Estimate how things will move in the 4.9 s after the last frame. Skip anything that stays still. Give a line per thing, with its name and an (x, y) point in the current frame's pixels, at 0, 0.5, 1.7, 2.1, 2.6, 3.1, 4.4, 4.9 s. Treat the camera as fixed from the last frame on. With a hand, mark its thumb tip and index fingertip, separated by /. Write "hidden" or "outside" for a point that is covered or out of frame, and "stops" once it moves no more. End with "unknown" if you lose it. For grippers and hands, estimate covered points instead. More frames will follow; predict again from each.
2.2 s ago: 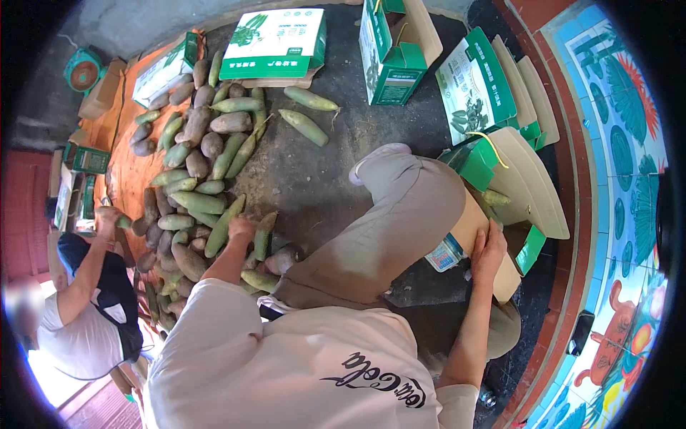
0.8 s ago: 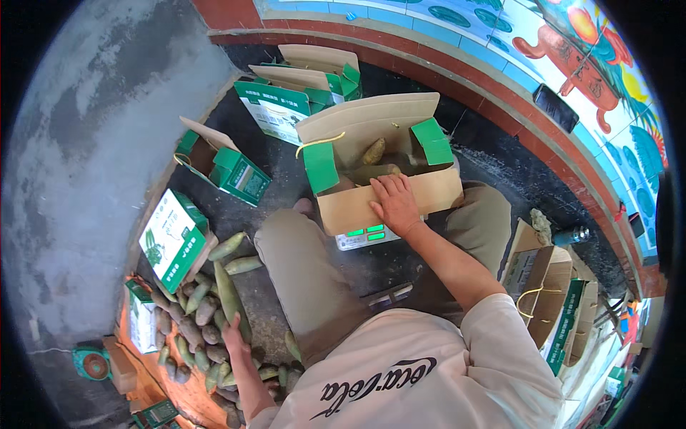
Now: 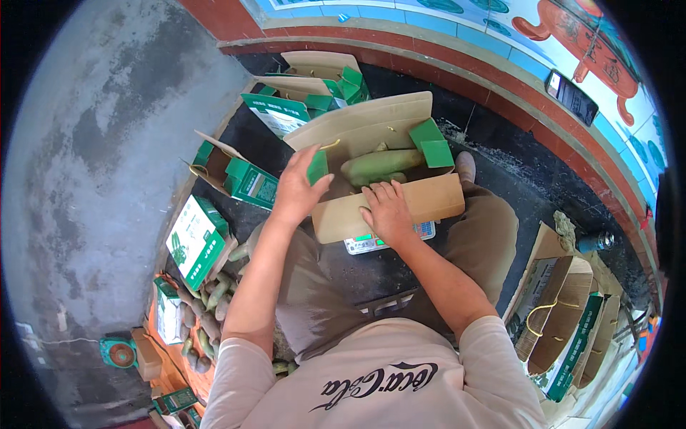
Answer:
small tapered green radish: (302, 346) (302, 346) (305, 343) (308, 343) (315, 340) (306, 325) (259, 309) (259, 309)
yellowish green radish: (234, 370) (234, 370) (234, 370) (234, 370) (234, 370) (234, 370) (234, 370) (251, 382)
left hand: (326, 180)/(318, 148) (273, 304)/(266, 298) (333, 349)/(317, 343) (330, 347)/(313, 346) (331, 342)/(317, 345) (320, 335)/(310, 331) (307, 372)/(298, 366) (314, 365)/(311, 361)
right hand: (365, 211)/(368, 189) (375, 206)/(375, 185) (389, 197)/(385, 178) (388, 197)/(386, 177) (389, 196)/(388, 177) (389, 196)/(388, 176) (389, 194)/(386, 174) (394, 192)/(392, 173)

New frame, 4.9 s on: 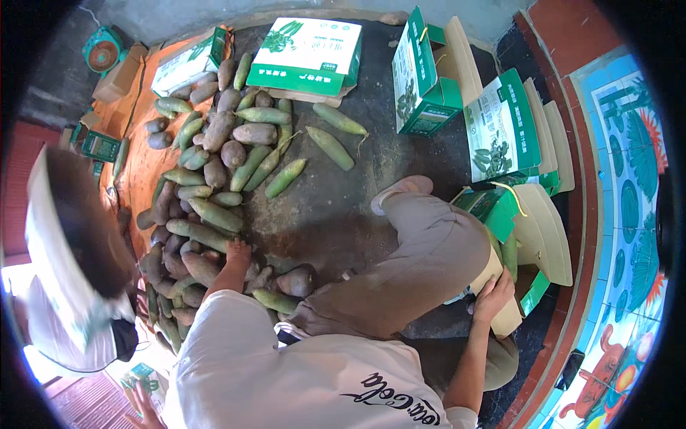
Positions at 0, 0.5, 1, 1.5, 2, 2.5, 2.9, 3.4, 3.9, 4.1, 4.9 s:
yellowish green radish: (199, 234) (199, 234) (224, 238) (311, 195) (496, 164) (523, 245) (507, 250) stops
plump brown radish: (202, 268) (202, 268) (202, 268) (202, 268) (202, 268) (202, 268) (202, 268) (202, 268) (202, 268) (202, 268) (227, 241)
left hand: (246, 254)/(247, 246) (244, 253)/(244, 249) (252, 232)/(252, 222) (297, 193)/(294, 175) (492, 170)/(509, 140) (527, 267)/(552, 263) (447, 184)/(462, 169) (279, 256)/(277, 245) (267, 270)/(265, 256) (268, 272)/(260, 261) (232, 239)/(211, 226)
right hand: (496, 277)/(509, 267) (497, 276)/(509, 266) (493, 274)/(507, 265) (472, 275)/(502, 264) (465, 268)/(498, 258) (467, 266)/(498, 256) (469, 268)/(499, 257) (475, 272)/(504, 259) (479, 273)/(506, 260) stops

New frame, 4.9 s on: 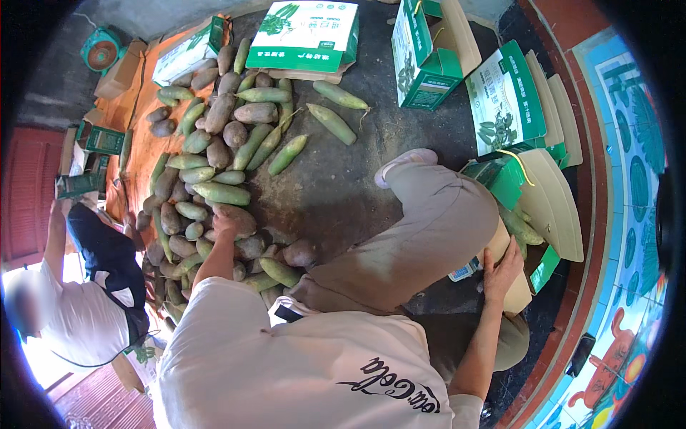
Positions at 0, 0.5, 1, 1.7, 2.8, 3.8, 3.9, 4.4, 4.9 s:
plump brown radish: (235, 220) (221, 226) (244, 224) (318, 224) hidden hidden hidden hidden hidden
left hand: (241, 219)/(220, 208) (225, 216)/(209, 210) (254, 216)/(244, 211) (301, 229)/(291, 210) (276, 208)/(272, 207) (293, 222)/(287, 208) (296, 223)/(290, 206) stops
right hand: (490, 250)/(517, 237) (485, 248)/(512, 233) (485, 247)/(512, 233) (485, 250)/(514, 238) (481, 246)/(511, 232) (528, 243)/(544, 231) (523, 246)/(537, 230) (514, 231)/(522, 229) (511, 257)/(517, 250)

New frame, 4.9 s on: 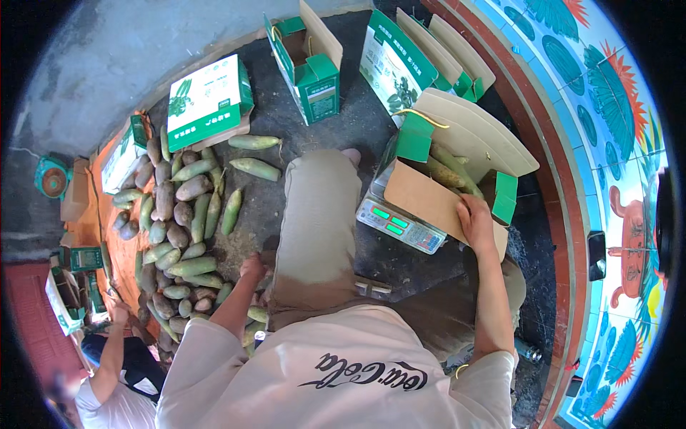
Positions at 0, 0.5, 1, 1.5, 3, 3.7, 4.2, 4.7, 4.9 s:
plump brown radish: hidden (267, 262) (255, 272) (251, 232) hidden hidden (256, 193) stops
large pinkish brown radish: hidden hidden hidden hidden (461, 165) (460, 179) stops
curved green radish: hidden hidden hidden hidden hidden hidden (264, 274) (286, 260) (274, 267)
left hand: (269, 267)/(259, 254) (271, 274)/(257, 259) (266, 273)/(255, 263) (244, 231)/(244, 238) (458, 155)/(443, 146) (417, 119)/(417, 110) (259, 253)/(256, 246) (276, 296)/(273, 285) (282, 293)/(278, 285)
right hand: (461, 207)/(466, 196) (456, 226)/(468, 201) (448, 219)/(461, 193) (451, 229)/(468, 199) (442, 230)/(459, 198) (443, 231)/(458, 197) (444, 228)/(459, 194) (455, 231)/(468, 197) (456, 230)/(467, 195)

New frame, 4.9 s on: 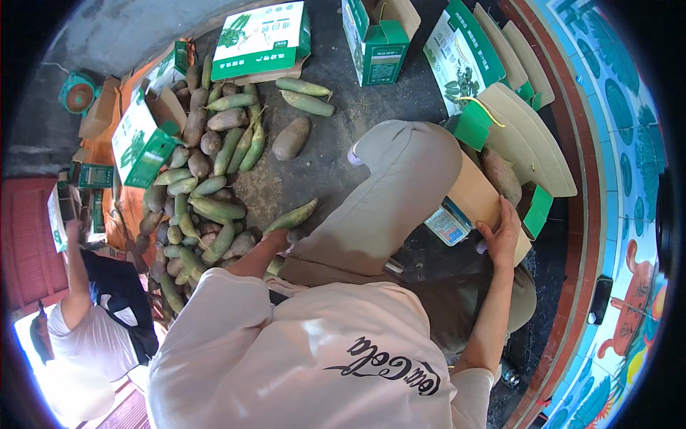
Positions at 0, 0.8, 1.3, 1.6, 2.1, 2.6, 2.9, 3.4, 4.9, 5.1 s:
thick green radish: (218, 208) (219, 206) (221, 213) (224, 214) (277, 126) (504, 124) (521, 165) (516, 159) stops
left hand: (291, 246)/(289, 236) (218, 214)/(208, 198) (209, 219)/(205, 212) (223, 222)/(220, 213) (258, 148)/(244, 142) (488, 125)/(487, 95) (506, 148)/(515, 129) (313, 93)/(314, 83) (271, 263)/(268, 251) (268, 263)/(268, 251)
right hand: (485, 226)/(506, 196) (488, 229)/(508, 200) (489, 232)/(509, 201) (486, 232)/(509, 201) (475, 224)/(500, 196) (468, 216)/(494, 190) (467, 216)/(493, 191) (473, 217)/(496, 196) (490, 220)/(508, 206) (489, 220)/(508, 206)

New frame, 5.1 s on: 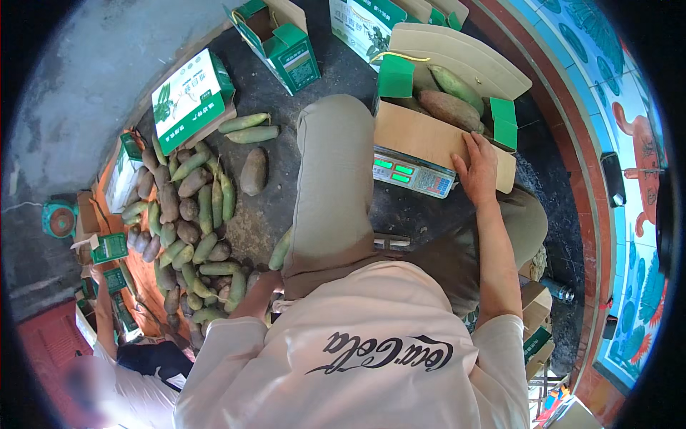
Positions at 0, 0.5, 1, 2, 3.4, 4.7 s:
short green radish: hidden (256, 263) (239, 211) hidden (262, 243) hidden
left hand: (285, 293)/(281, 282) (251, 259)/(235, 259) (228, 219)/(209, 225) (273, 237)/(254, 237) (260, 216)/(255, 212) (239, 146)/(239, 138)
right hand: (459, 157)/(470, 134) (457, 155)/(468, 134) (456, 154)/(465, 133) (463, 152)/(469, 131) (518, 152)/(521, 144) (509, 305)/(528, 312)

